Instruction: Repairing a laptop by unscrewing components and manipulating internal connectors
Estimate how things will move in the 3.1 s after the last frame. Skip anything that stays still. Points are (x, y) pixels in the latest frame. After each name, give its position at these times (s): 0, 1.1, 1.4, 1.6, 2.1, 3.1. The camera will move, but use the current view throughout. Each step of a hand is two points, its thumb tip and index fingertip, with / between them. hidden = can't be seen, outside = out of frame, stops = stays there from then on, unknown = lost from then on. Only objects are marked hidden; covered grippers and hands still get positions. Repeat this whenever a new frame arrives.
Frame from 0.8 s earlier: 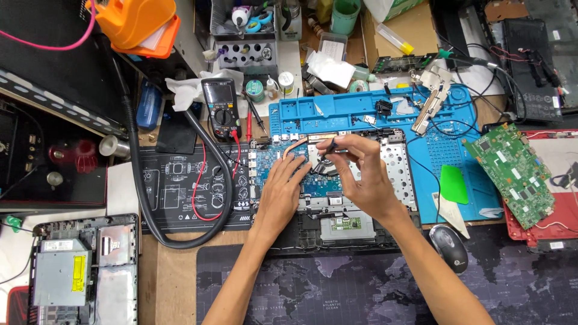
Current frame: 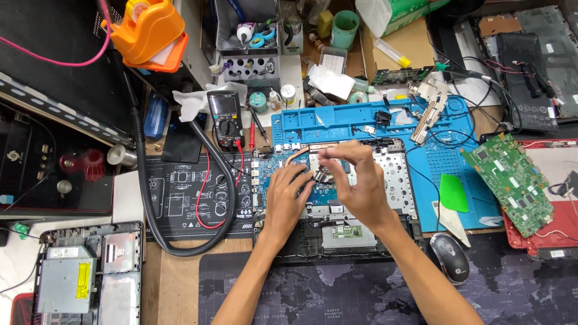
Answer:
small dark precision screwdriver: (321, 165) (321, 163) (323, 160) (324, 159) (320, 155) (216, 81)
left hand: (313, 182)/(313, 175) (313, 183)/(313, 175) (312, 185)/(313, 174) (297, 182)/(302, 173) (259, 166)/(266, 154) (246, 165)/(248, 150)
right hand: (322, 163)/(329, 152) (324, 164)/(330, 157) (326, 161)/(328, 151) (330, 161)/(331, 153) (325, 164)/(328, 149) (224, 92)/(219, 89)

